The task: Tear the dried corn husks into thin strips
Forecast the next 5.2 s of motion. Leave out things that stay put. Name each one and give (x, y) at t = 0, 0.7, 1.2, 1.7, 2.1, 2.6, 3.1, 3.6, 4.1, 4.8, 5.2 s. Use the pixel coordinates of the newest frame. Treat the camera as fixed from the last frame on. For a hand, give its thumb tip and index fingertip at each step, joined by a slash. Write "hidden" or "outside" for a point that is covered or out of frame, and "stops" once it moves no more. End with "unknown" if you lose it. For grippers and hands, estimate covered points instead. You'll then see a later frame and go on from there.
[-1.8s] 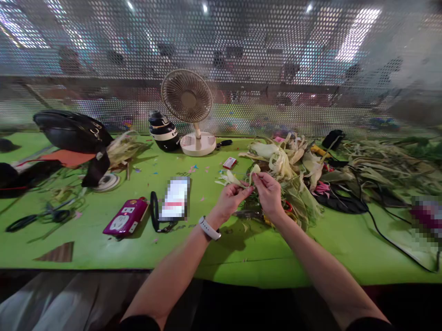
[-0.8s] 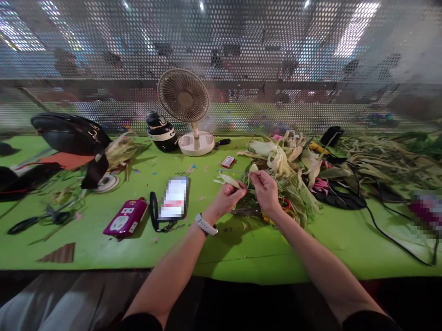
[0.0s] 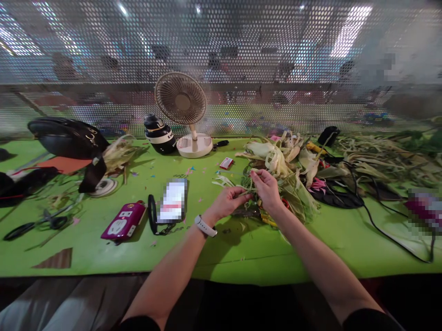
pale green corn husk piece: (252, 184) (245, 181) (245, 181) (239, 178) (242, 178) (244, 176) (234, 178) (233, 177) (229, 178) (237, 177) (240, 177)
left hand: (254, 197)/(248, 204) (248, 189)/(243, 195) (251, 191)/(246, 192) (242, 184)/(240, 182) (241, 183)/(240, 182) (243, 184)/(242, 181) (238, 180)/(237, 179) (236, 178)/(235, 177) (232, 177)/(232, 176) (238, 179)/(237, 178) (238, 180)/(238, 179)
right hand: (251, 172)/(252, 178) (245, 181)/(244, 185) (248, 178)/(247, 184) (246, 179)/(245, 181) (245, 182)/(242, 185) (247, 176)/(251, 188) (243, 184)/(243, 187) (233, 196)/(234, 196) (234, 192)/(239, 199) (243, 181)/(245, 185) (242, 182)/(244, 186)

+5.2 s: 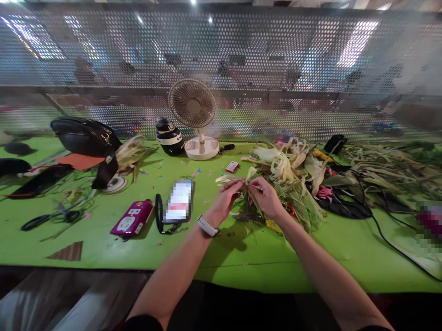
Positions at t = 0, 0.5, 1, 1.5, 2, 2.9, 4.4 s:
left hand: (244, 184)/(244, 182) (250, 187)/(249, 185) (240, 182)/(240, 186) (254, 195)/(251, 199) (254, 192)/(254, 195) (250, 200)/(247, 203) (254, 196)/(248, 189)
right hand: (248, 186)/(250, 189) (249, 183)/(252, 186) (254, 195)/(241, 191) (251, 184)/(248, 185) (254, 183)/(250, 186) (247, 199)/(246, 201) (260, 189)/(263, 188)

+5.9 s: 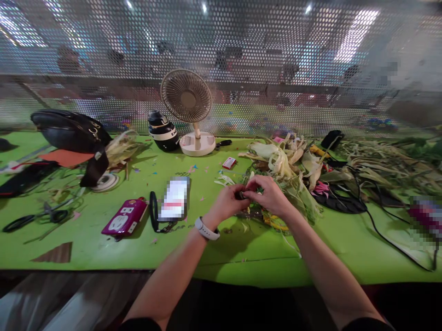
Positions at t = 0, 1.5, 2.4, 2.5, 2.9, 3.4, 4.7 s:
pale green corn husk piece: (247, 187) (265, 185) (251, 183) (247, 183) (244, 187) (251, 185) (244, 180)
left hand: (250, 203)/(249, 200) (248, 191)/(253, 190) (256, 200)/(253, 204) (253, 195)/(253, 197) (250, 194)/(250, 196) (254, 200)/(246, 204) (248, 186)/(245, 187)
right hand: (243, 194)/(247, 191) (274, 167)/(273, 176) (253, 178)/(254, 188) (253, 179)/(257, 192) (254, 186)/(263, 196) (252, 179)/(252, 184) (250, 180)/(249, 172)

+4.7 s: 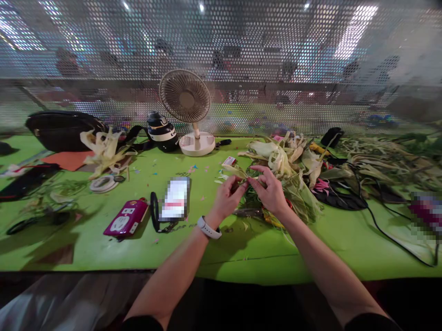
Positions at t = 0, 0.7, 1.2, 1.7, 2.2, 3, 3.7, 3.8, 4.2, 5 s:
pale green corn husk piece: (244, 178) (248, 174) (250, 171) (240, 179) (243, 183) (248, 176) (252, 181) (250, 179) (246, 178) (253, 174)
left hand: (248, 184)/(245, 186) (246, 186)/(244, 194) (246, 182)/(247, 180) (245, 183)/(246, 189) (252, 190)/(251, 190) (247, 185)/(245, 187) (261, 199)/(255, 206) (260, 197)/(254, 204) (255, 189)/(254, 186) (252, 191)/(254, 188)
right hand: (249, 179)/(249, 170) (250, 177)/(250, 180) (251, 175)/(250, 179) (248, 178)/(244, 170) (253, 181)/(249, 177) (256, 176)/(257, 177) (251, 177)/(249, 183) (251, 177)/(248, 182) (248, 178)/(245, 182) (253, 174)/(253, 184)

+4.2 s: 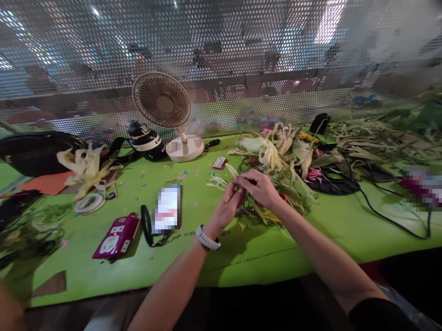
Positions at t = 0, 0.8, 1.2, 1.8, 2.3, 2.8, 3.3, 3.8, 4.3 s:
pale green corn husk piece: (236, 178) (242, 173) (244, 186) (245, 178) (245, 178) (246, 176) (247, 194) (245, 193) (222, 176)
left hand: (245, 189)/(245, 185) (243, 190)/(246, 187) (251, 194)/(247, 188) (247, 190)/(246, 186) (245, 189)/(244, 183) (242, 190)/(242, 182) (253, 195)/(248, 202) (252, 195)/(249, 196) (221, 176)/(222, 174)
right hand: (238, 178)/(235, 182) (242, 174)/(244, 184) (242, 174)/(244, 183) (243, 173)/(245, 180) (245, 171)/(248, 180) (247, 169)/(251, 179) (243, 175)/(239, 174) (243, 173)/(239, 174) (233, 161)/(228, 168)

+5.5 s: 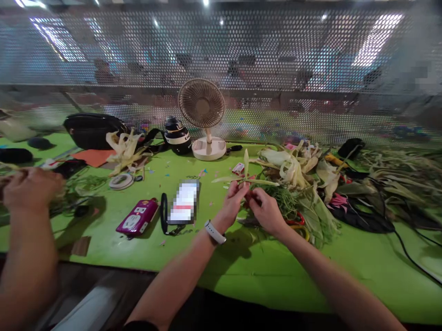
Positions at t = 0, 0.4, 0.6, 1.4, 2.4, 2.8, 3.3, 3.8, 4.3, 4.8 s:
pale green corn husk piece: (245, 180) (249, 185) (250, 185) (255, 185) (248, 184) (259, 186) (257, 188) (258, 186) stops
left hand: (249, 186)/(249, 181) (254, 188)/(253, 186) (255, 189)/(255, 187) (257, 193)/(256, 183) (251, 186)/(250, 180) (262, 197)/(262, 191) (262, 198)/(263, 195) (262, 200)/(264, 198) (262, 197)/(263, 193) (256, 193)/(257, 193)
right hand: (247, 199)/(245, 199) (254, 195)/(251, 194) (255, 193)/(253, 192) (259, 189)/(259, 188) (259, 197)/(250, 192) (263, 189)/(261, 193) (259, 193)/(260, 196) (263, 188)/(261, 191) (260, 187)/(259, 185) (257, 191)/(254, 193)

